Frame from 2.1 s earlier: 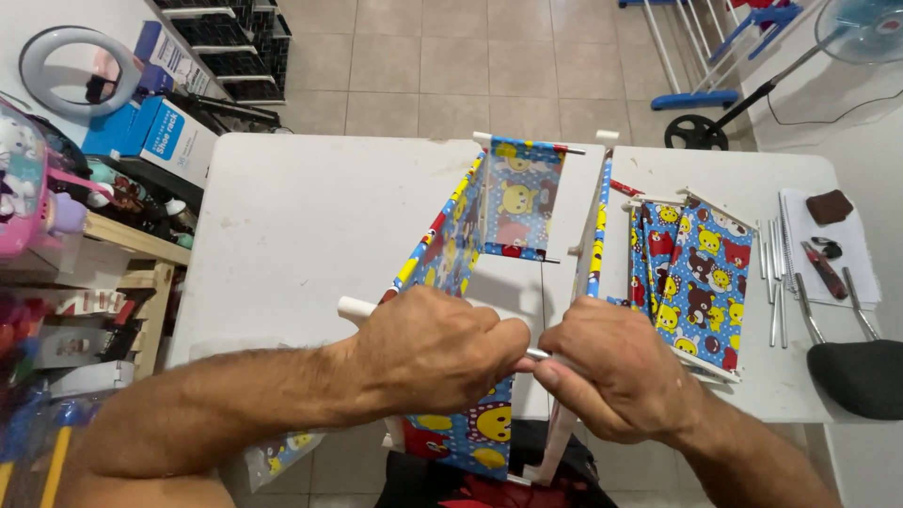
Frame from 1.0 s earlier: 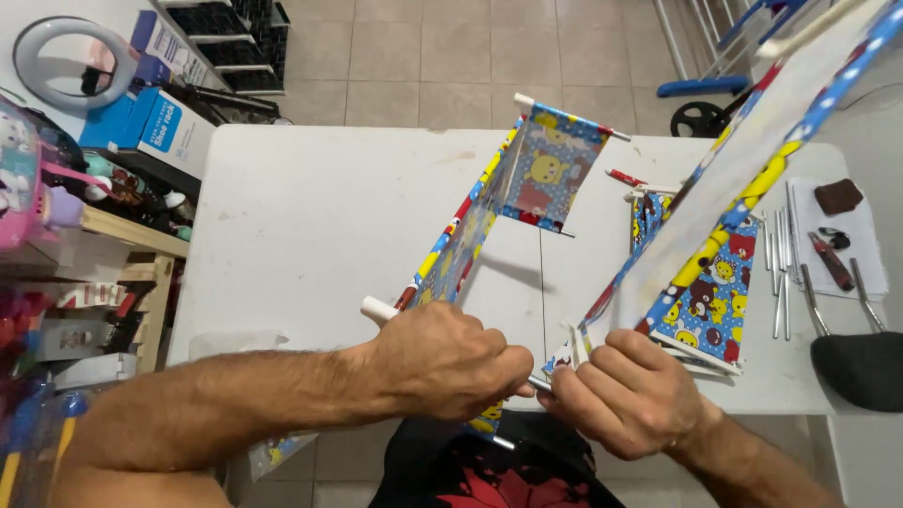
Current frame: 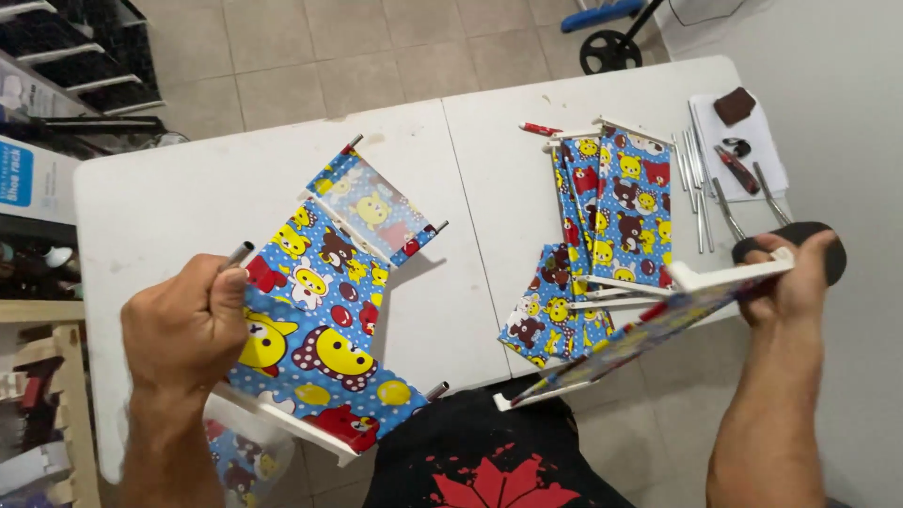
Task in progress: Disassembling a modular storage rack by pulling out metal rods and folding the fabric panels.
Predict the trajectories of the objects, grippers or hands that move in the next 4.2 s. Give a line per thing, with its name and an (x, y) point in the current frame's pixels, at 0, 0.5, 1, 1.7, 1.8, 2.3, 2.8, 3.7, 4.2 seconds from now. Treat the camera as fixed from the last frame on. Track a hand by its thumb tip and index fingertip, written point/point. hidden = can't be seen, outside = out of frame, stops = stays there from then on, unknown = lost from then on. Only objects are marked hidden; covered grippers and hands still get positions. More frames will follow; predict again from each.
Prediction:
cartoon-print rack shelf with metal rods: (317, 271) (320, 279) (323, 299) (355, 256) (349, 245) (338, 257) (350, 333) (224, 262) (252, 269)
cartoon-print shelf panel with white end bars: (649, 332) (579, 295) (622, 207) (609, 203) stops
small cartoon-print fabric side panel: (317, 370) (357, 346) (380, 363) (472, 338) (453, 330) (411, 325) (470, 330) (559, 376) (517, 334)
small cartoon-print fabric side panel: (371, 207) (339, 210) (323, 226) (385, 203) (379, 200) (364, 198) (340, 218) (175, 199) (200, 196)
left hand: (235, 274)/(228, 288) (263, 274)/(260, 299) (281, 317)/(284, 333) (468, 276)/(444, 268) (436, 295)/(411, 279) (316, 356)/(345, 318) (310, 318)/(299, 333) (368, 330)/(343, 312) (508, 355)/(492, 343)
right hand: (829, 232)/(761, 243) (631, 286)/(613, 292) (666, 202)/(665, 202) (497, 349)/(488, 322) (480, 329)/(487, 335) (454, 316)/(458, 330) (506, 290)/(502, 315) (567, 360)/(572, 359) (535, 324)/(537, 323)

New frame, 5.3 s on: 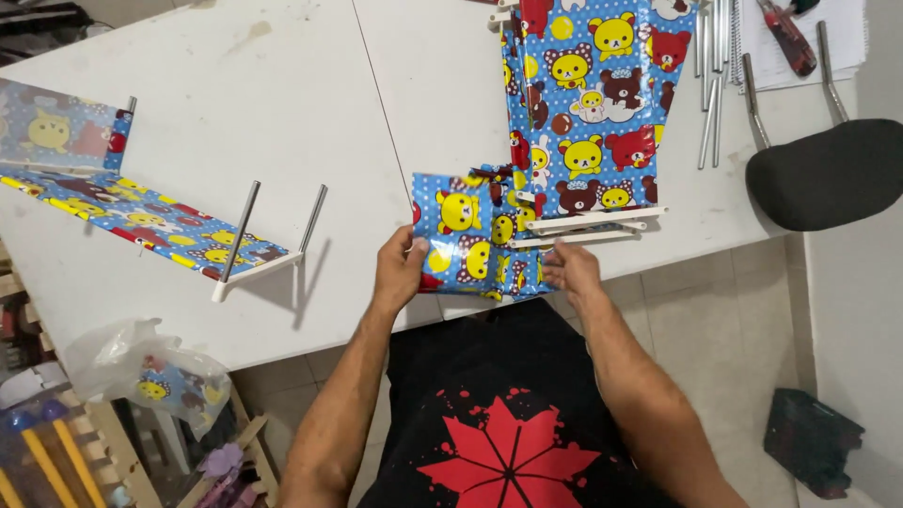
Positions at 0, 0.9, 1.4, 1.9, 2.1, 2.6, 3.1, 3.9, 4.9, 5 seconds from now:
cartoon-print rack shelf with metal rods: (134, 219) (134, 219) (115, 209) (172, 208) (188, 227) (180, 234) (233, 237) (124, 236) (234, 189) (234, 189)
small cartoon-print fabric side panel: (454, 233) (501, 258) (468, 263) (468, 263) (468, 263) (468, 263) (468, 263) (468, 263) hidden hidden
small cartoon-print fabric side panel: (59, 127) (59, 127) (37, 125) (69, 121) (78, 137) (17, 134) (219, 253) (325, 242) (427, 273) (446, 258)
left hand: (426, 244)/(431, 229) (494, 254)/(480, 227) (218, 265)/(159, 255) (256, 297)/(257, 280) (262, 331)/(264, 297) (104, 329)/(139, 306) outside (45, 320)/(44, 311) (390, 303)/(382, 286) (421, 290)/(409, 266)
right hand: (565, 236)/(561, 246) (537, 245)/(538, 249) (487, 252)/(488, 251) (321, 278)/(327, 261) (225, 298)/(218, 271) (257, 308)/(248, 307) (318, 303)/(307, 272) (275, 254)/(291, 285) (427, 277)/(444, 292) (436, 270)/(450, 283)

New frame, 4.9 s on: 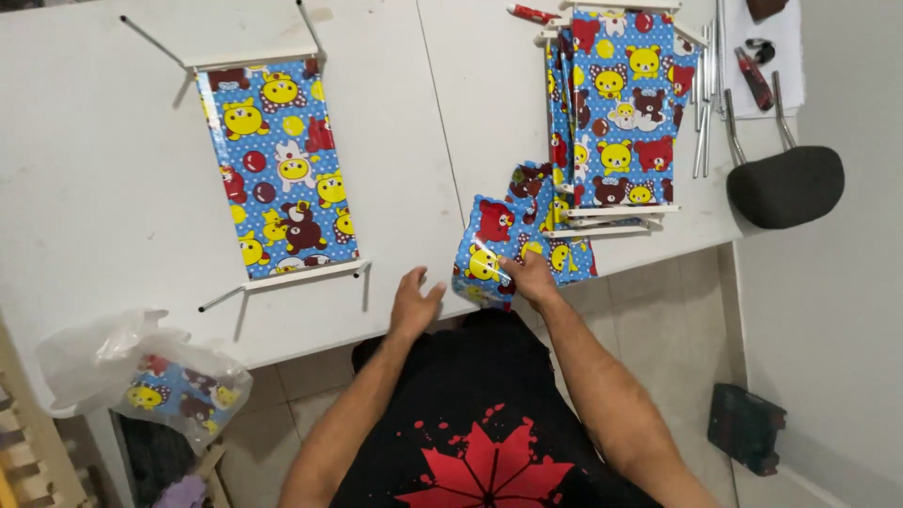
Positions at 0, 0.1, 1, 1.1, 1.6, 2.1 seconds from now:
small cartoon-print fabric side panel: (494, 251) (507, 239) (547, 228) (541, 232) (508, 222) hidden
left hand: (442, 286)/(426, 272) (477, 271)/(457, 251) (542, 249)/(518, 229) (522, 262)/(504, 249) (418, 392)/(424, 396) (435, 400)/(427, 404)
right hand: (490, 256)/(505, 271) (497, 250)/(509, 263) (570, 242)/(569, 246) (565, 251)/(564, 253) (456, 249)/(446, 223) (407, 264)/(392, 231)

